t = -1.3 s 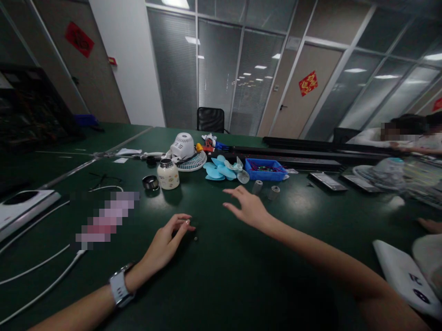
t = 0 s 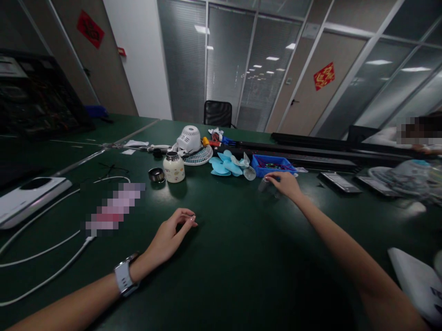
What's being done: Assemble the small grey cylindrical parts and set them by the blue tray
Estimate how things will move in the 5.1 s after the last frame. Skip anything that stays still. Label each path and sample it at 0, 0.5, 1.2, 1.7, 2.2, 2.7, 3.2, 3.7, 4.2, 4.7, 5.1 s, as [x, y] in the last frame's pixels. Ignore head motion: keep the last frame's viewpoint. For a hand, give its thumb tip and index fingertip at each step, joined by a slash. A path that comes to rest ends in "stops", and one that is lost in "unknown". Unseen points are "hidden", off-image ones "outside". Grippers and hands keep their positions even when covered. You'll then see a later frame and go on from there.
small grey cylinder: [263, 185] [263, 185] [263, 185] [263, 185] [263, 185] [263, 185] [263, 185] [263, 185] [264, 184] [235, 224] [215, 241]
small grey cylinder: [283, 189] [283, 188] [210, 242] [216, 241] [280, 192] [284, 190] stops
tiny metal nut: [265, 177] [265, 179] hidden hidden hidden hidden hidden hidden hidden [236, 220] [214, 238]
tiny metal nut: hidden hidden [211, 237] [205, 235] [200, 233] [195, 231] [210, 221] [284, 183] hidden hidden hidden
left hand: [193, 219]/[193, 216] [193, 219]/[194, 216] [210, 243]/[211, 222] [199, 230]/[199, 209] [198, 234]/[201, 212] [188, 213]/[192, 213] [189, 215]/[193, 216] [190, 217]/[195, 218] [191, 218]/[194, 217] [204, 233]/[207, 223] [204, 230]/[201, 225]
right hand: [267, 178]/[265, 178] [273, 189]/[279, 178] [206, 260]/[203, 251] [210, 259]/[212, 239] [272, 196]/[276, 191] [253, 214]/[252, 199] [213, 221]/[211, 218] [286, 182]/[285, 182] [262, 184]/[270, 178] [230, 234]/[234, 221] [209, 256]/[215, 238]

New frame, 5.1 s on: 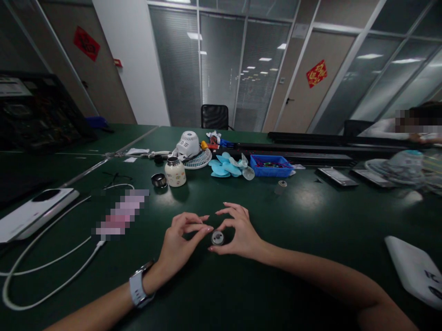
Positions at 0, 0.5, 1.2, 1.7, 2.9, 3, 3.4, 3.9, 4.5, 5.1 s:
small grey cylinder: [218, 238] [223, 240] [265, 186] [267, 183] stops
small grey cylinder: [281, 188] [281, 188] [281, 188] [281, 188] hidden hidden hidden [281, 186] [222, 235] [219, 238]
tiny metal nut: [218, 236] [224, 236] [210, 235] [201, 235] [266, 174] [266, 174] [266, 175] hidden hidden hidden
left hand: [207, 229]/[205, 224] [220, 235]/[212, 217] [203, 236]/[200, 218] [193, 218]/[190, 218] [194, 221]/[193, 222] [194, 221]/[193, 222] [195, 221]/[193, 222] [196, 222]/[195, 222] [211, 239]/[207, 215] [201, 234]/[199, 209]
right hand: [213, 253]/[218, 236] [217, 251]/[224, 237] [259, 191]/[263, 186] [222, 234]/[218, 210] [267, 175]/[262, 172] [268, 174]/[263, 172] [269, 174]/[263, 172] [275, 189]/[280, 180] [218, 251]/[220, 235] [214, 253]/[220, 238]

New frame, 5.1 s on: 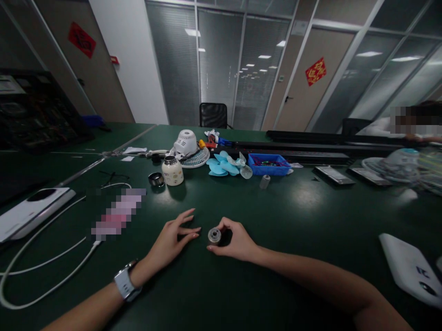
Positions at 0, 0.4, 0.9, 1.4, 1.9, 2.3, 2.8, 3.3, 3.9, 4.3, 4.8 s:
small grey cylinder: [264, 182] [264, 182] [264, 182] [264, 182] [264, 182] [264, 182] [264, 182] [265, 181] [213, 239] [212, 242] [217, 232]
small grey cylinder: [215, 236] [268, 195] [281, 185] stops
tiny metal nut: hidden hidden hidden [197, 233] [258, 186] [284, 177] [280, 179] hidden hidden hidden hidden
left hand: [198, 233]/[196, 208] [197, 235]/[196, 211] [197, 235]/[195, 209] [188, 217]/[187, 214] [189, 220]/[189, 215] [190, 220]/[190, 216] [191, 221]/[191, 216] [192, 222]/[192, 217] [208, 240]/[208, 224] [212, 237]/[207, 224] [198, 232]/[195, 220]
right hand: [210, 252]/[216, 236] [263, 200]/[268, 196] [275, 191]/[282, 183] [199, 245]/[198, 228] [259, 185]/[259, 185] [285, 174]/[287, 177] [281, 178]/[285, 176] [262, 183]/[269, 181] [213, 252]/[215, 240] [209, 253]/[217, 241] [215, 246]/[217, 230]

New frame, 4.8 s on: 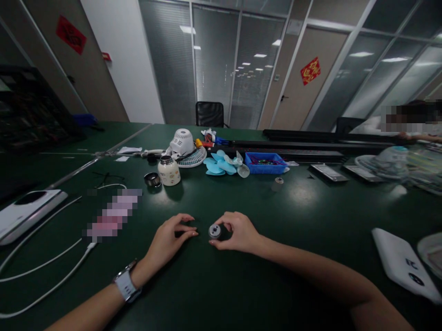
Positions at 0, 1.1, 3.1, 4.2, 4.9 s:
small grey cylinder: [215, 232] [261, 182] stops
small grey cylinder: [278, 184] [278, 184] hidden [223, 227] [247, 213]
left hand: [196, 231]/[193, 220] [182, 214]/[184, 215] [190, 220]/[189, 217] [217, 224]/[208, 213] [193, 230]/[193, 216]
right hand: [214, 245]/[215, 229] [189, 243]/[189, 233] unknown

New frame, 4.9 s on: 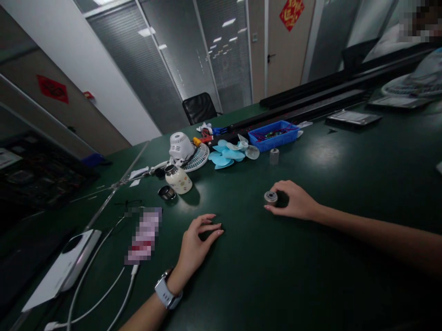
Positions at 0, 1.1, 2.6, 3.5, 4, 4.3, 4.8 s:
small grey cylinder: [274, 157] [274, 157] [261, 190] [239, 230] [270, 161] [270, 157] [270, 157]
small grey cylinder: [271, 198] [291, 155] stops
left hand: [221, 230]/[215, 217] [202, 217]/[198, 214] [209, 224]/[215, 233] [217, 230]/[213, 217] [220, 234]/[217, 216] [212, 226]/[212, 214] [199, 219]/[208, 221]
right hand: [267, 207]/[272, 198] [219, 229]/[217, 224] [258, 196]/[261, 187] [235, 244]/[240, 228] [262, 165]/[266, 159] [257, 164]/[259, 148] [216, 228]/[215, 222]

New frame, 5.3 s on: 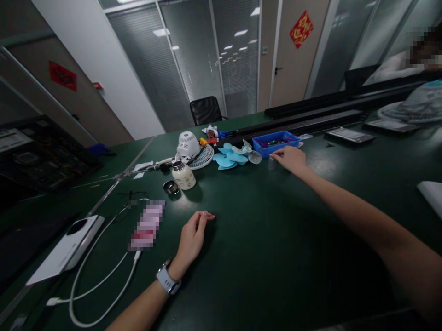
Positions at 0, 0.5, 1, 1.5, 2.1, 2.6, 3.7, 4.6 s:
small grey cylinder: [272, 163] [272, 163] [272, 163] [272, 163] [272, 163] [272, 163] [272, 163] [266, 182]
small grey cylinder: [294, 160] [295, 159] [256, 207] [224, 232] [281, 184] [293, 165] [293, 165] hidden
tiny metal nut: hidden hidden [256, 205] [225, 228] [221, 230] [219, 232] [293, 158] hidden
left hand: [206, 214]/[213, 217] [208, 214]/[214, 217] [220, 223]/[221, 216] [220, 228]/[216, 218] [225, 233]/[221, 212] [217, 223]/[210, 206] [208, 216]/[208, 212] [217, 221]/[214, 213]
right hand: [272, 153]/[275, 153] [283, 157]/[294, 152] [253, 218]/[251, 209] [223, 247]/[224, 238] [276, 190]/[274, 184] [290, 171]/[303, 155] [294, 153]/[296, 155] [264, 181]/[269, 177]

